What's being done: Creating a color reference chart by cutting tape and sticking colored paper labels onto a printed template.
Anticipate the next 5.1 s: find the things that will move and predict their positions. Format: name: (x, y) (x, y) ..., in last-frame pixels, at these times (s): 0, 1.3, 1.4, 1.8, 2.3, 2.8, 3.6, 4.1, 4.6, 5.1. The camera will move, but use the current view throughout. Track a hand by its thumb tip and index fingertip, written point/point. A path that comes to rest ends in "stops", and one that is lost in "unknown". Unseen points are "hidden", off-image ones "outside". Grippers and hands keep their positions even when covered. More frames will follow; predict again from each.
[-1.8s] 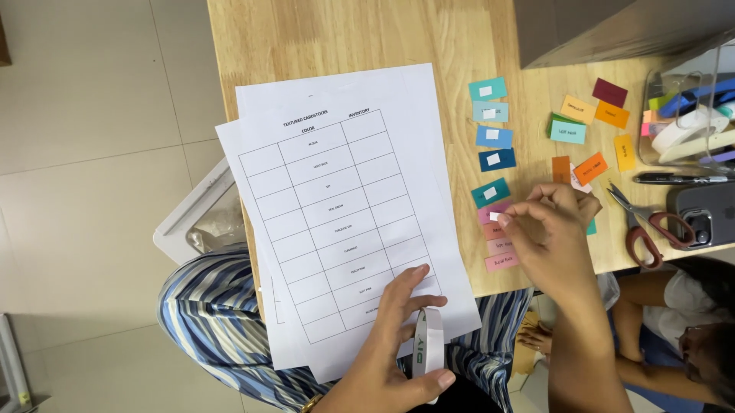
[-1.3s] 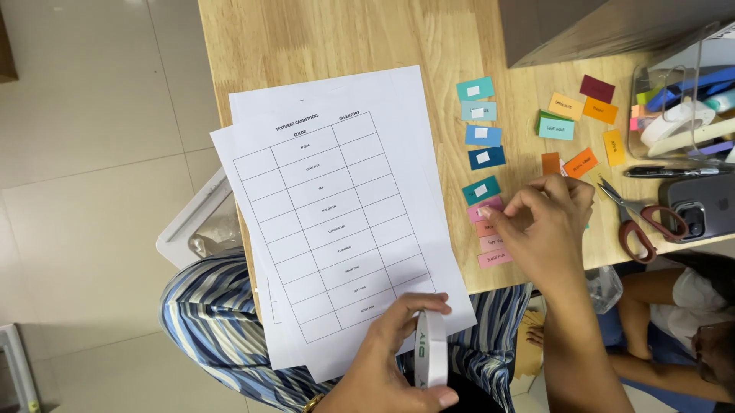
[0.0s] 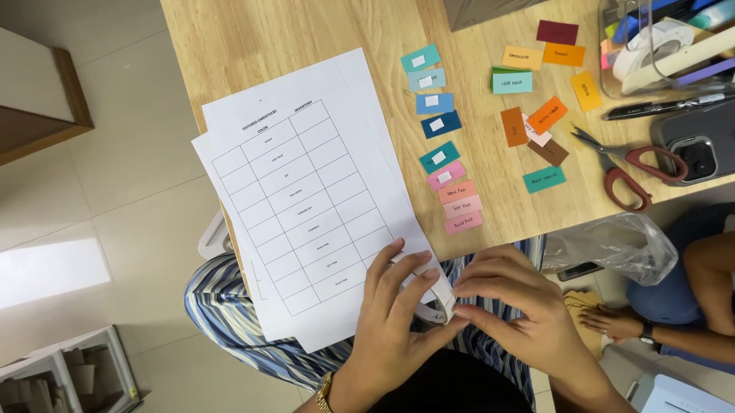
white tape roll: (434, 295) (476, 307) (472, 307) (480, 323) (496, 340) (492, 337) (469, 325) (469, 327) (467, 328) (474, 330)
red-handled scissors: (626, 166) (621, 167) (623, 167) (591, 327) (565, 328) (556, 323) (555, 332) (543, 323) (545, 312) (609, 160)
small white tape piece: hidden hidden hidden hidden hidden (499, 296) (459, 270) (469, 278) (460, 275) (461, 260)
small white tape piece: hidden hidden hidden hidden hidden hidden hidden (484, 294) (485, 284) (482, 258)
left hand: (464, 313)/(432, 274) (499, 349)/(487, 272) (496, 351)/(480, 267) (496, 375)/(494, 281) (510, 397)/(517, 300) (508, 386)/(512, 290) (485, 341)/(465, 261) (493, 351)/(477, 269) (482, 346)/(469, 267) (492, 336)/(469, 248)
right hand: (453, 308)/(453, 291) (633, 185)/(650, 164) (632, 186)/(657, 166) (562, 352)/(575, 320) (551, 371)/(582, 330) (546, 356)/(567, 321) (536, 368)/(571, 330) (526, 362)/(558, 328) (535, 352)/(560, 314) (616, 180)/(640, 154)

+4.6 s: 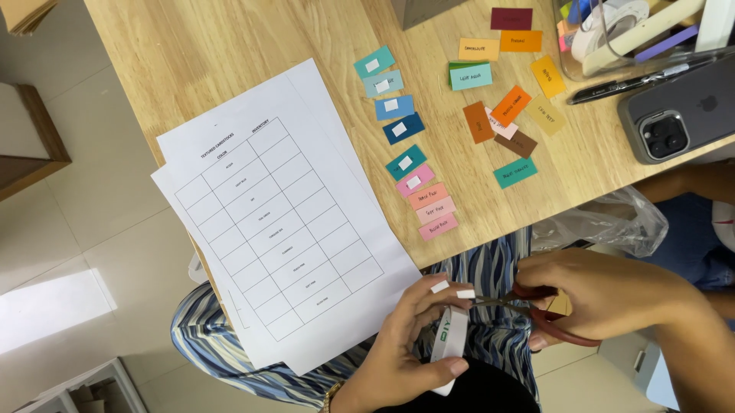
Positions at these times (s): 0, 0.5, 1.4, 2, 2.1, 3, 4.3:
white tape roll: (449, 344) (456, 346) (434, 347) (425, 345) (428, 350) (444, 387) (424, 381)
red-handled scissors: (534, 310) (581, 147) stops
small white tape piece: (439, 287) (438, 272) (418, 277) (411, 276) (414, 279) (430, 304) (431, 217)
small white tape piece: (465, 294) (460, 268) (426, 204) stops
left hand: (467, 362)/(446, 279) (474, 351)/(445, 259) (444, 357)/(430, 266) (434, 351)/(428, 266) (440, 358)/(429, 269) (460, 395)/(434, 287) (418, 409)/(454, 350)
right hand: (528, 352)/(549, 311) (591, 168)/(611, 139) (441, 206)/(442, 201) (433, 198)/(447, 199) (428, 201)/(463, 193) (438, 297)/(441, 296) (450, 211)/(459, 207)

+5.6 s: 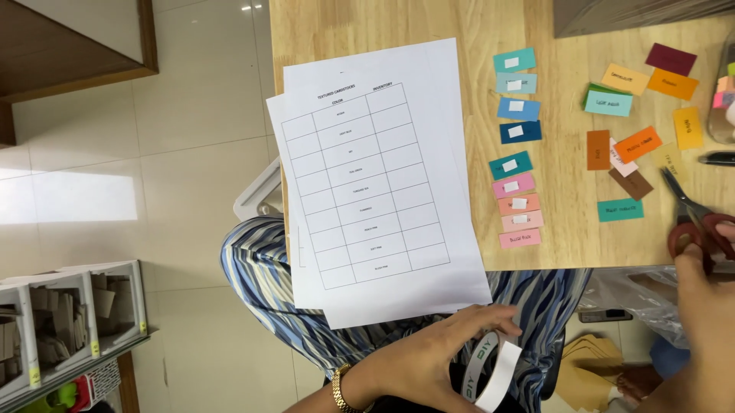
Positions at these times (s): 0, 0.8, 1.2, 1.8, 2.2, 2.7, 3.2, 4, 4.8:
white tape roll: (490, 369) (496, 339) (497, 339) (502, 344) (506, 352) (499, 321) (515, 341) (483, 348) (443, 323)
red-handled scissors: (693, 218) (564, 374) (570, 356) (570, 356) (563, 353) (699, 231) (690, 214) stops
small white tape piece: hidden hidden hidden (528, 317) (535, 323) (498, 264) (527, 286) (501, 290) (525, 239)
left hand: outside/(515, 309) (504, 400)/(526, 299) (506, 402)/(524, 302) (514, 404)/(540, 313) (509, 410)/(551, 322) (508, 375)/(509, 258) (527, 402)/(540, 278) (507, 392)/(505, 278) (469, 360)/(469, 282)
right hand: (693, 245)/(718, 230) (558, 400)/(548, 373) (552, 385)/(581, 364) (552, 391)/(572, 365) (550, 390)/(576, 356) (701, 252)/(731, 236) (550, 297)/(554, 263) (502, 297)/(507, 297) (534, 244)/(533, 239)

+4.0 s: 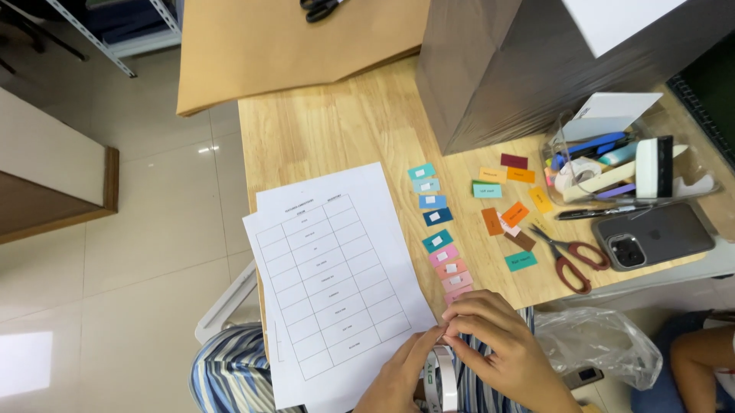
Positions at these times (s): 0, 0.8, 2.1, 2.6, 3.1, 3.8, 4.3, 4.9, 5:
white tape roll: (441, 379) (407, 369) (385, 142) (368, 136) stops
small white tape piece: (444, 329) (460, 292) (496, 304) (476, 293) (454, 298) (449, 299) (447, 296) (456, 295) (456, 295)
left hand: outside/(448, 322) (434, 395)/(423, 332) (402, 133)/(387, 122) (420, 326)/(418, 299) (451, 340)/(441, 304) (446, 341)/(441, 304) (444, 343)/(440, 303) (396, 167)/(403, 161) (416, 164)/(409, 155)
right hand: (446, 334)/(450, 333) (467, 294)/(465, 291) (503, 304)/(501, 305) (479, 296)/(476, 296) (458, 296)/(451, 298) (457, 299)/(457, 299) (454, 301)/(451, 295) (471, 312)/(475, 285) (473, 311)/(479, 285)

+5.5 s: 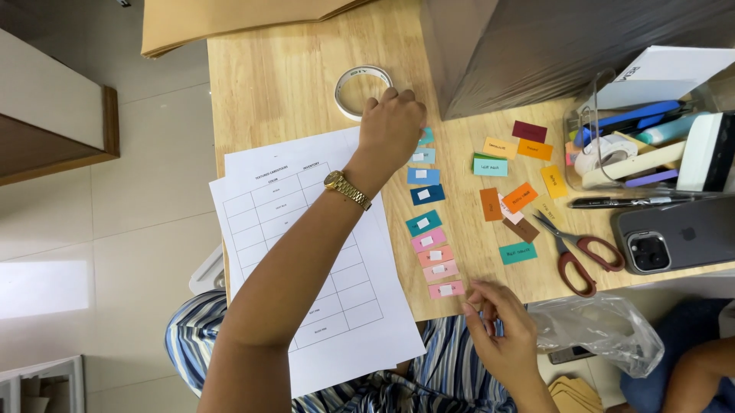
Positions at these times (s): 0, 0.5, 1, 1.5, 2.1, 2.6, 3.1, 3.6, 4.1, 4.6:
turquoise paper label: (427, 135) (408, 133) (391, 133) (391, 134) (441, 328) (390, 326) (389, 322) (394, 324) (401, 304) (388, 298)
left hand: (410, 130)/(410, 130) (365, 132)/(393, 132) (384, 141)/(374, 129) (380, 141)/(378, 136) (415, 345)/(407, 307) (377, 333)/(348, 308) (383, 349)/(359, 306) (392, 341)/(365, 297) (389, 324)/(363, 282) (370, 307)/(357, 281)
right hand: (468, 306)/(470, 284) (469, 307)/(467, 289) (470, 305)/(468, 289) (469, 304)/(466, 290) (441, 320)/(443, 322) (435, 322)/(436, 307) (396, 333)/(398, 322) (401, 325)/(400, 314) (407, 311)/(415, 306) (513, 225)/(496, 214)

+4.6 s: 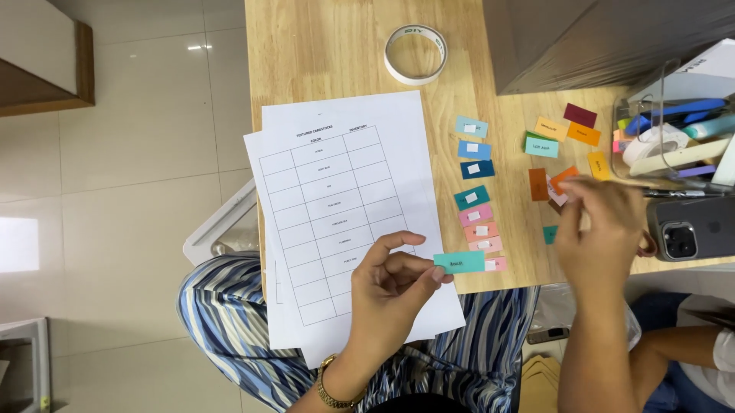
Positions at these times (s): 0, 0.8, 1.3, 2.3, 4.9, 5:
turquoise paper label: (459, 263) (321, 189) (259, 158) (263, 159) (285, 154) (285, 154)
pale blue paper label: (472, 127) (472, 127) (472, 127) (472, 127) (462, 119) (463, 115)
left hand: (440, 271)/(424, 245) (235, 207)/(233, 180) (265, 193)/(250, 166) (265, 191)/(252, 166) (450, 121)/(449, 108) (450, 120)/(446, 114)
right hand: (573, 200)/(557, 189) (333, 200)/(323, 189) (269, 164)/(264, 160) (274, 164)/(268, 160) (671, 379)/(645, 369) (630, 357)/(629, 342)

